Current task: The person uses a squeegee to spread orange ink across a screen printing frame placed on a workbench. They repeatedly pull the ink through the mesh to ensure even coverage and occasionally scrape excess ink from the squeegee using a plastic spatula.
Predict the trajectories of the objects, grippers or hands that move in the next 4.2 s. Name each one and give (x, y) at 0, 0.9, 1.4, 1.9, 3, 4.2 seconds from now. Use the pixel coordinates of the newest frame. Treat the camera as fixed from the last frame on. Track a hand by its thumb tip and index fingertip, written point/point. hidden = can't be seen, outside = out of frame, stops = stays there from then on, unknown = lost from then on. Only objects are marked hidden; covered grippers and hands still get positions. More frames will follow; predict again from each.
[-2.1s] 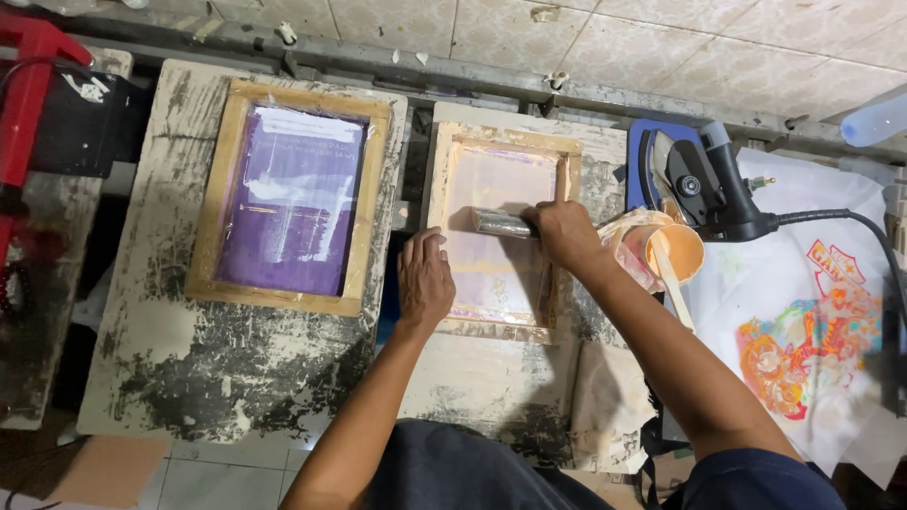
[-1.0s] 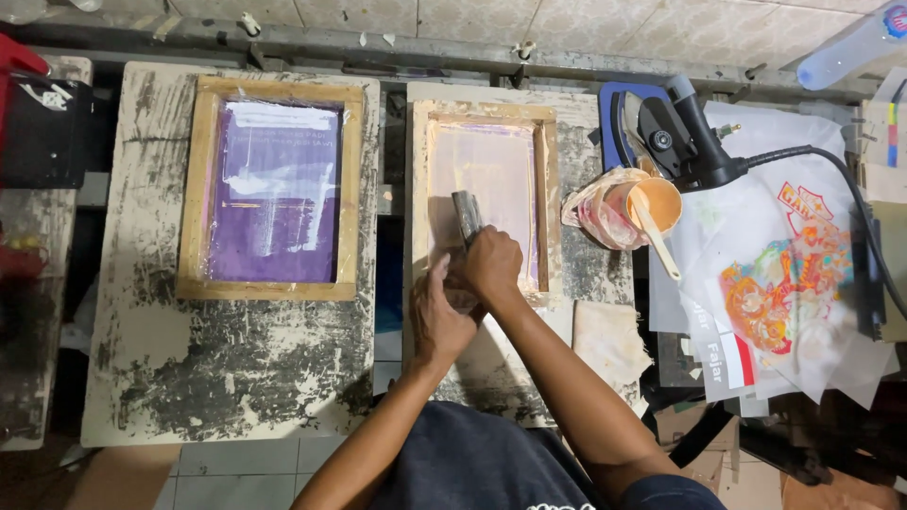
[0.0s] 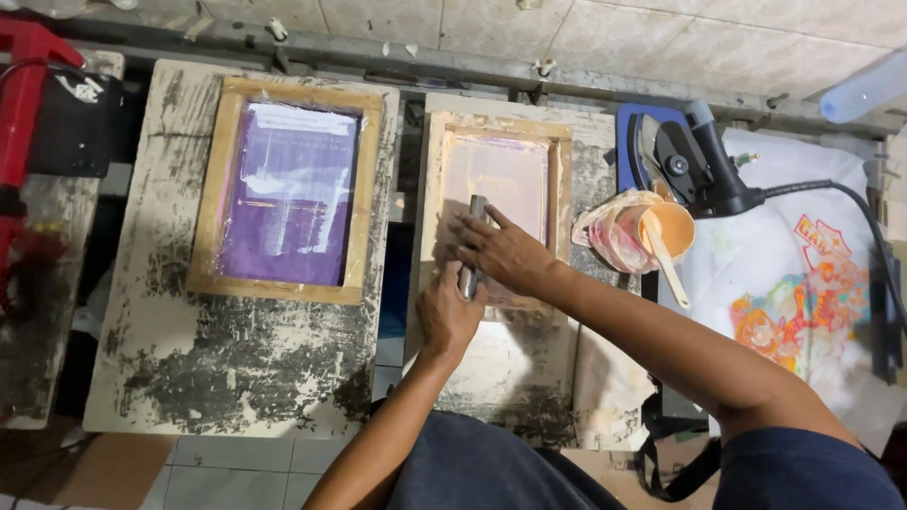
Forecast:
metal-handled squeegee: (473, 245) (470, 239) (472, 221) (478, 192) (489, 159) (529, 202)
left hand: (482, 287)/(465, 266) (420, 264)/(423, 241) (419, 255)/(423, 240) (418, 253)/(422, 239) (420, 255)/(424, 240) (424, 261)/(424, 245)
right hand: (489, 265)/(462, 255) (472, 249)/(460, 234) (488, 222)/(482, 202) (490, 209)/(496, 180) (491, 173)/(509, 146) (522, 205)/(559, 192)

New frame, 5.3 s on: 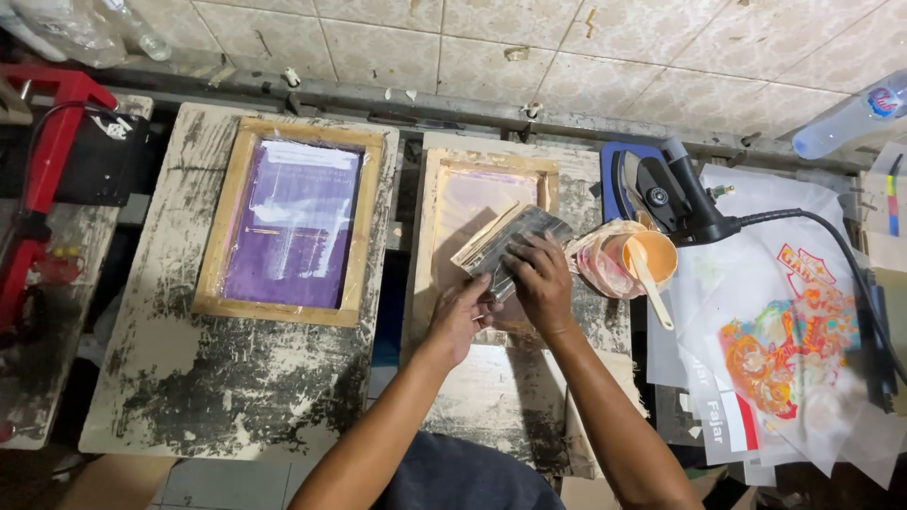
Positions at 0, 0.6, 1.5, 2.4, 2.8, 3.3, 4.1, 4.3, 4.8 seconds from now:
metal-handled squeegee: (510, 249) (532, 242) (494, 170) (481, 183) (486, 215) (478, 251) (486, 176) (487, 178) (482, 242)
left hand: (492, 272)/(488, 287) (524, 282)/(516, 282) (474, 304)/(473, 289) (465, 299)/(464, 283) (441, 293)/(438, 278) (427, 289)/(428, 279) (449, 282)/(442, 274) (449, 283)/(442, 274) (440, 279)/(437, 273)
right hand: (504, 259)/(506, 259) (534, 260)/(541, 257) (516, 186)/(513, 166) (506, 194)/(490, 180) (511, 227)/(505, 219) (500, 276)/(495, 261) (510, 191)/(506, 180) (514, 187)/(511, 180) (508, 257)/(508, 249)

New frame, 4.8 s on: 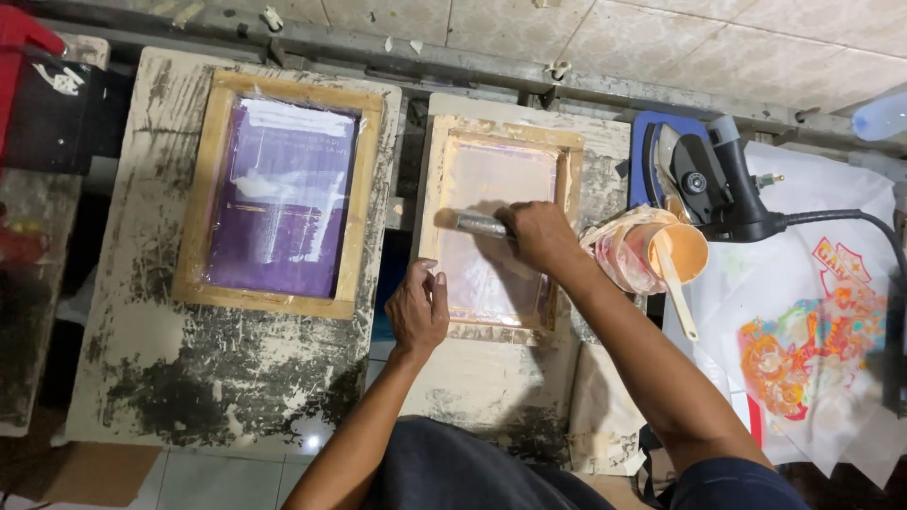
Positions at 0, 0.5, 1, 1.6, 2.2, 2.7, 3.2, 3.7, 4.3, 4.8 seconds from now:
metal-handled squeegee: (488, 227) (487, 198) (491, 175) (492, 241) (516, 251) (498, 177) (485, 185) (483, 195) (491, 219) (486, 231)
left hand: (439, 275)/(436, 265) (441, 279)/(435, 269) (447, 281)/(436, 272) (428, 277)/(431, 268) (417, 282)/(424, 272) (426, 281)/(430, 271) (431, 277)/(431, 270) (458, 226)/(458, 190) (475, 222)/(484, 215) (458, 235)/(467, 228)
right hand: (515, 245)/(515, 236) (503, 209)/(499, 198) (514, 189)/(516, 185) (517, 258)/(519, 251) (515, 267)/(521, 252) (520, 191)/(516, 183) (499, 190)/(490, 180) (505, 209)/(496, 202) (515, 230)/(505, 223) (509, 235)/(498, 236)

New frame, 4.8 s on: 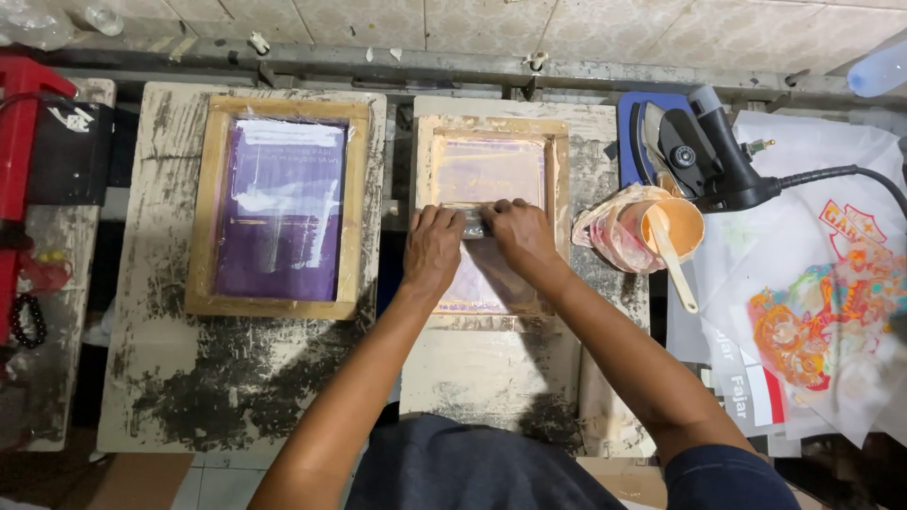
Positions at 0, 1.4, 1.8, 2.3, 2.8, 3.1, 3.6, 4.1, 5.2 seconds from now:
metal-handled squeegee: (478, 222) (470, 265) (482, 273) (490, 284) (496, 184) (488, 145) (472, 147) (464, 196) (487, 217)
left hand: (451, 229)/(459, 221) (445, 276)/(453, 266) (455, 279)/(467, 272) (465, 291)/(474, 284) (470, 197)/(479, 182) (465, 155)/(472, 138) (452, 152)/(456, 142) (441, 204)/(444, 192) (458, 227)/(469, 214)
right hand: (501, 225)/(490, 226) (482, 276)/(482, 271) (501, 286)/(497, 277) (505, 293)/(508, 290) (523, 197)/(521, 186) (512, 163)/(508, 148) (500, 157)/(494, 148) (493, 204)/(492, 199) (513, 237)/(515, 229)

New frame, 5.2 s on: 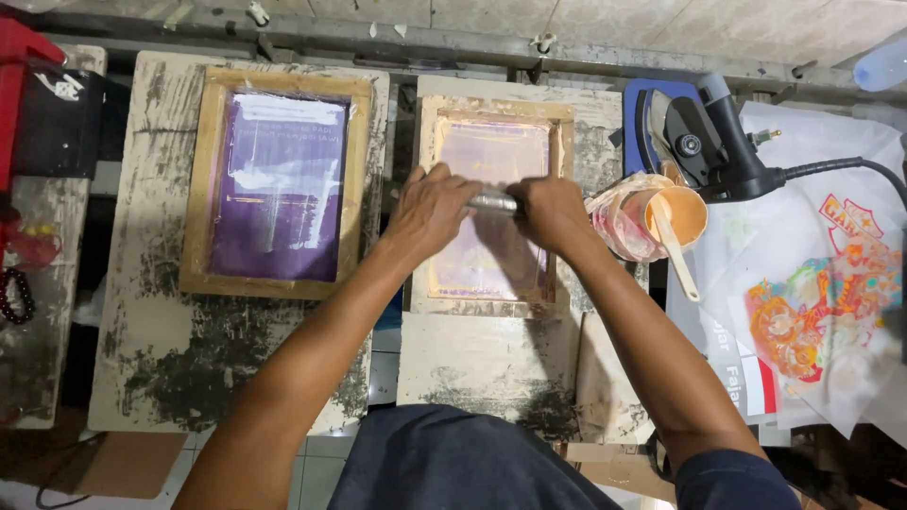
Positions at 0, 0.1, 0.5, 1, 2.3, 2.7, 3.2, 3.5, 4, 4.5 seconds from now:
metal-handled squeegee: (495, 201) (498, 170) (499, 135) (500, 189) (493, 177) (492, 198) (486, 166) (487, 218) (492, 136) (491, 174)
left hand: (465, 210)/(477, 197) (471, 178)/(485, 164) (475, 142)/(487, 128) (472, 194)/(483, 180) (467, 187)/(482, 173) (463, 204)/(476, 193) (458, 169)/(469, 159) (456, 226)/(469, 212) (459, 145)/(474, 128) (465, 180)/(474, 167)
right hand: (519, 223)/(522, 214) (521, 185)/(522, 181) (520, 154)/(520, 142) (524, 204)/(521, 192) (517, 189)/(508, 176) (517, 211)/(512, 201) (511, 179)/(508, 172) (512, 237)/(509, 225) (514, 156)/(517, 143) (520, 189)/(516, 182)

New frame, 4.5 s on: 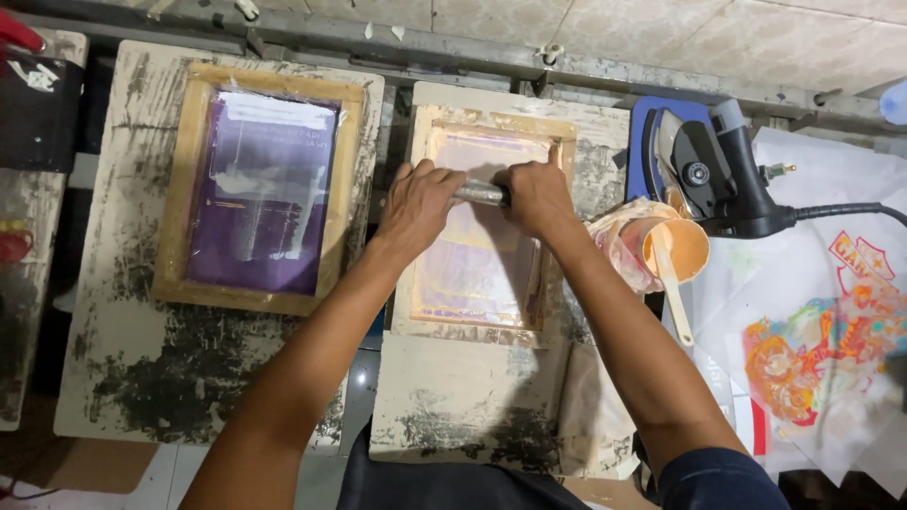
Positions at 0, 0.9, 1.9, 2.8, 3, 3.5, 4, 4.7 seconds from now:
metal-handled squeegee: (482, 193) (500, 197) (486, 187) (470, 188) (471, 238) (474, 216) (486, 167) (478, 194)
left hand: (453, 199)/(463, 186) (447, 240)/(426, 180) (408, 251)/(408, 225) stops
right hand: (511, 210)/(508, 201) (521, 224)/(515, 203) (510, 201)/(500, 185) (503, 205)/(504, 197) (500, 253)/(500, 249) (483, 226)/(478, 209) (513, 184)/(511, 176) (490, 203)/(485, 190)

